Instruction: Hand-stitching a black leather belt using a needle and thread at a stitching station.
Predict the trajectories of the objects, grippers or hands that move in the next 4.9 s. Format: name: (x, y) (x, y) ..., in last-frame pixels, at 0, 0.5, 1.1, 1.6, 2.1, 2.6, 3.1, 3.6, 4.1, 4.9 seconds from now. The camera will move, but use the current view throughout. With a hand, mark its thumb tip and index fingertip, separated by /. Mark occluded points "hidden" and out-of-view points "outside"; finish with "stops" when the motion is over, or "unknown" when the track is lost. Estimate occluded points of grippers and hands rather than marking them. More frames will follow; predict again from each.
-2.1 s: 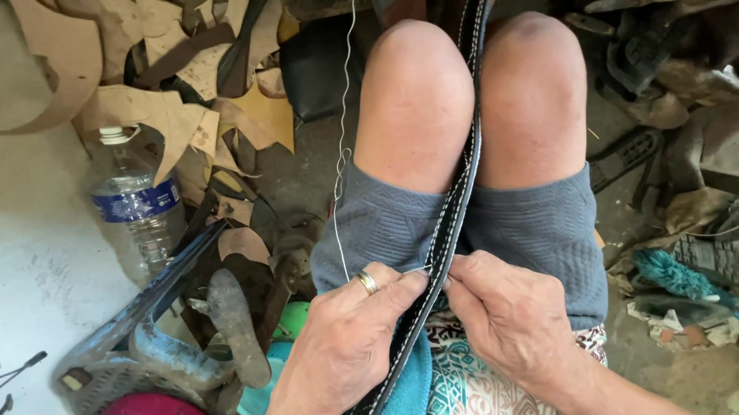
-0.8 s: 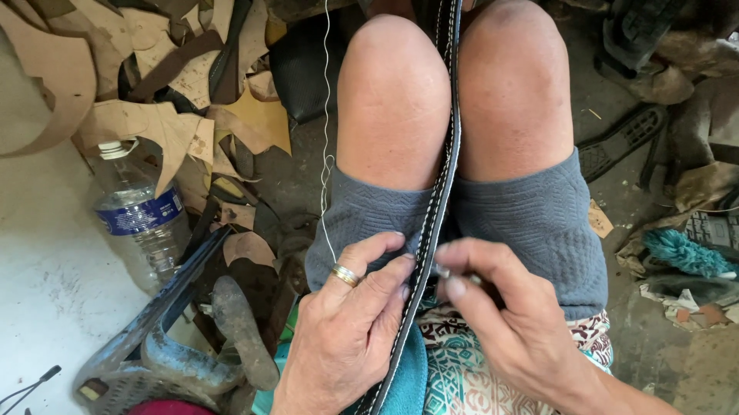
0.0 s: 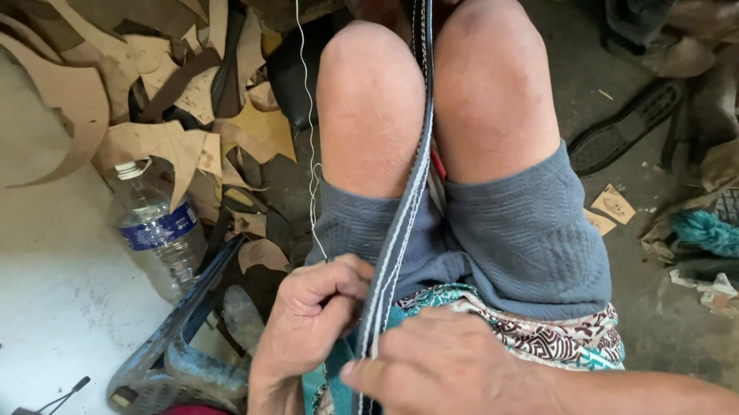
black leather belt with white stitching: (406, 219) (409, 222) (405, 223) (405, 223) (405, 223) (404, 224) (405, 225) (404, 225) (399, 228) (390, 229)
wooden-handled stitching awl: (441, 284) (430, 284) (433, 283) (433, 286) (438, 284) (447, 283) (446, 284) (436, 286) (431, 273) (404, 311)
white thread: (313, 213) (317, 251) (320, 219) (319, 219) (318, 219) (319, 223) stops
left hand: (345, 304)/(362, 314) (296, 290)/(298, 248) (368, 315)/(379, 260) (369, 312)/(379, 259) (370, 311)/(378, 258) (370, 308)/(373, 273) (371, 309)/(375, 273) (378, 321)/(372, 276) (373, 319)/(370, 274) (334, 295)/(352, 294)
right hand: (369, 379)/(350, 366) (410, 286)/(401, 277) (416, 290)/(409, 260) (408, 296)/(408, 256) (409, 292)/(401, 274) (413, 284)/(409, 275) (410, 284)/(404, 275) (412, 282)/(406, 285) (398, 281)/(405, 284) (385, 339)/(383, 267)

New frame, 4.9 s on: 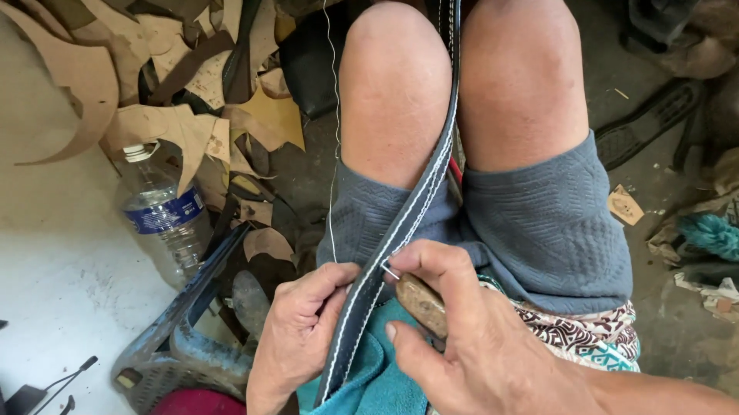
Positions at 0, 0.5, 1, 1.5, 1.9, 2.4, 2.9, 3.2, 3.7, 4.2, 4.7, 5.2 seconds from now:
black leather belt with white stitching: (408, 219) (410, 219) (422, 218) (426, 218) (428, 218) (428, 217) (428, 218) (424, 218) (425, 219) (429, 218) (425, 219) (424, 222)
wooden-handled stitching awl: (420, 302) (423, 299) (423, 266) (437, 269) (465, 273) (463, 269) (460, 268) (470, 271) (464, 269) (450, 266) (473, 272) (488, 290)
left hand: (347, 284)/(365, 284) (345, 286)/(357, 282) (399, 299)/(398, 243) (401, 296)/(408, 251) (403, 296)/(409, 250) (403, 296)/(409, 249) (402, 294)/(410, 247) (400, 295)/(409, 247) (403, 296)/(410, 248) stops
right hand: (401, 330)/(400, 257) (404, 320)/(401, 260) (413, 275)/(422, 258) (422, 277)/(431, 251) (454, 280)/(449, 252) (446, 273)/(443, 247) (441, 271)/(440, 248) (450, 270)/(451, 248) (444, 270)/(443, 246) (437, 269)/(440, 263) (457, 269)/(461, 249) (458, 292)/(475, 263)

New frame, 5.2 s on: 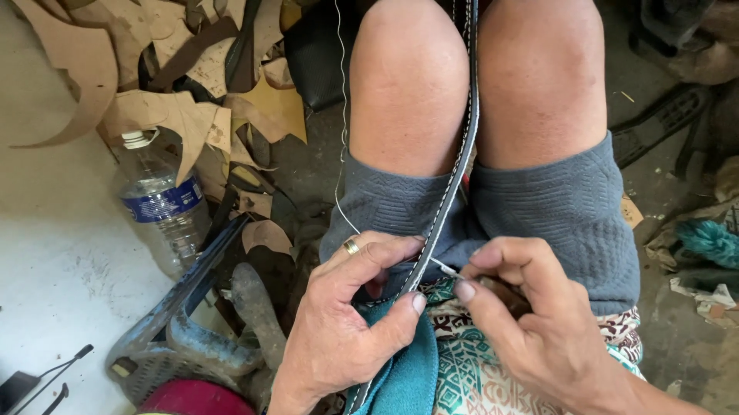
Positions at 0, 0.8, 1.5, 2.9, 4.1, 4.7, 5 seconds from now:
black leather belt with white stitching: (439, 219) (438, 219) (440, 219) (413, 218) (434, 218) stops
wooden-handled stitching awl: (499, 290) (488, 285) (487, 284) (419, 292) (462, 276) (464, 276) (459, 281)
left hand: (418, 298)/(424, 244) (413, 296)/(417, 246) (413, 295)/(419, 247) (357, 272)/(370, 283) (372, 261)/(382, 263) (392, 268)/(412, 246) (386, 276)/(399, 263)
right hand: (468, 291)/(487, 263) (450, 291)/(469, 253) (447, 290)/(459, 250) (396, 312)/(398, 244) (439, 288)/(431, 264) (432, 286)/(429, 265) (438, 290)/(428, 264)

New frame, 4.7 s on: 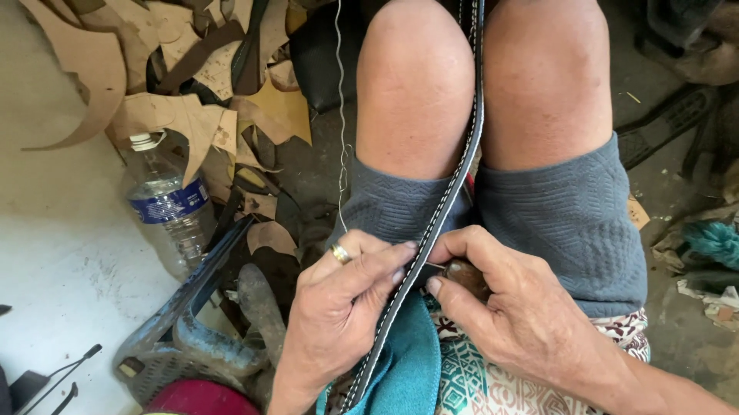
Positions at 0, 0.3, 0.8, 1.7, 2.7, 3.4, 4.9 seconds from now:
wooden-handled stitching awl: (466, 277) (461, 282) (477, 287) (500, 288) hidden (459, 295) (454, 269)
white thread: (341, 207) (341, 207) (341, 208) (342, 205) (345, 202) (329, 263) (348, 212)
left hand: (395, 268)/(415, 247) (389, 277)/(402, 264) (388, 274)/(407, 256) (395, 275)/(402, 246) (389, 272)/(390, 293) (297, 270)/(323, 265) (395, 296)/(402, 259)
right hand: (435, 287)/(432, 266) (440, 291)/(431, 264) (454, 296)/(430, 263) (469, 297)/(470, 238) (378, 362)/(354, 346) (432, 301)/(416, 271) (425, 279)/(422, 269)

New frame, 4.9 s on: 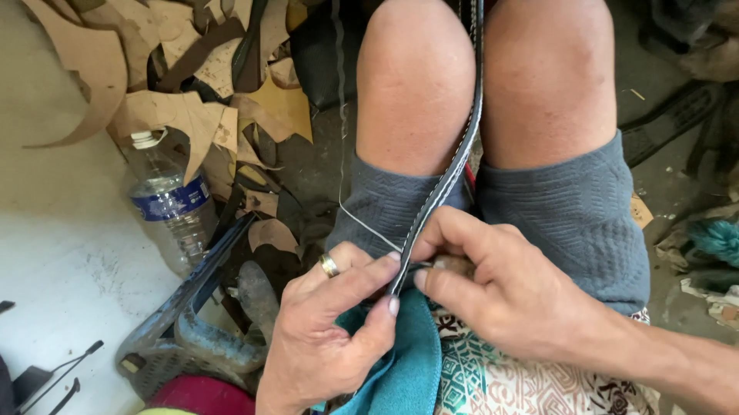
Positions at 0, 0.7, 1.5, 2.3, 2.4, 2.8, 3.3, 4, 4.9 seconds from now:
black leather belt with white stitching: (423, 219) (442, 210) stops
wooden-handled stitching awl: (453, 267) (487, 253) (487, 257) (485, 264) (485, 269) (510, 274) (516, 282) hidden (476, 267)
white thread: (344, 210) (333, 203) (330, 202) (334, 200) (335, 199) (336, 193) (338, 192) (339, 191) (374, 189)
left hand: (392, 295)/(399, 257) (400, 263)/(398, 265) (405, 264)/(424, 239) (401, 264)/(424, 251) (402, 265)/(425, 251) (405, 260)/(421, 240) (407, 259)/(418, 229) (388, 264)/(412, 257) (407, 299)/(406, 246)
right hand: (423, 278)/(420, 268) (456, 259)/(462, 234) (455, 274)/(456, 247) (463, 273)/(450, 248) (462, 275)/(451, 249) (485, 279)/(467, 241) (482, 290)/(485, 230) (434, 334)/(421, 315) (444, 280)/(436, 252)

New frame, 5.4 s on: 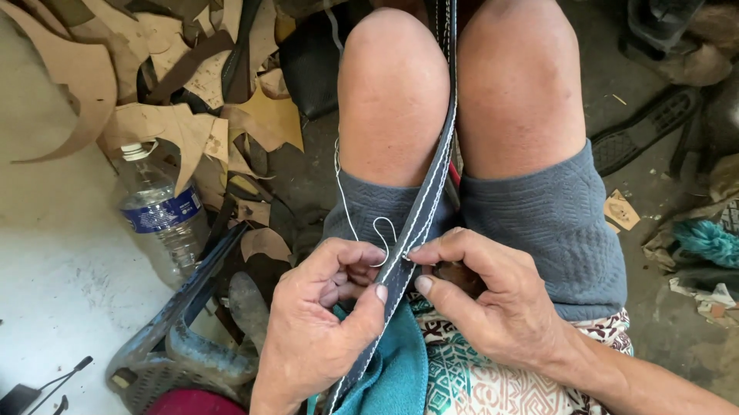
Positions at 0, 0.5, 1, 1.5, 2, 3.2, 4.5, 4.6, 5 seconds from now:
wooden-handled stitching awl: (457, 276) (460, 272) (455, 270) (452, 268) (452, 260) (461, 266) (449, 252) (449, 252) (454, 255)
right hand: (424, 282)/(417, 262) (423, 282)/(414, 265) (421, 280)/(415, 262) (421, 277)/(413, 266) (428, 277)/(416, 255) (429, 280)/(420, 265) (416, 267)/(409, 261) (414, 268)/(409, 260) (424, 269)/(414, 264)

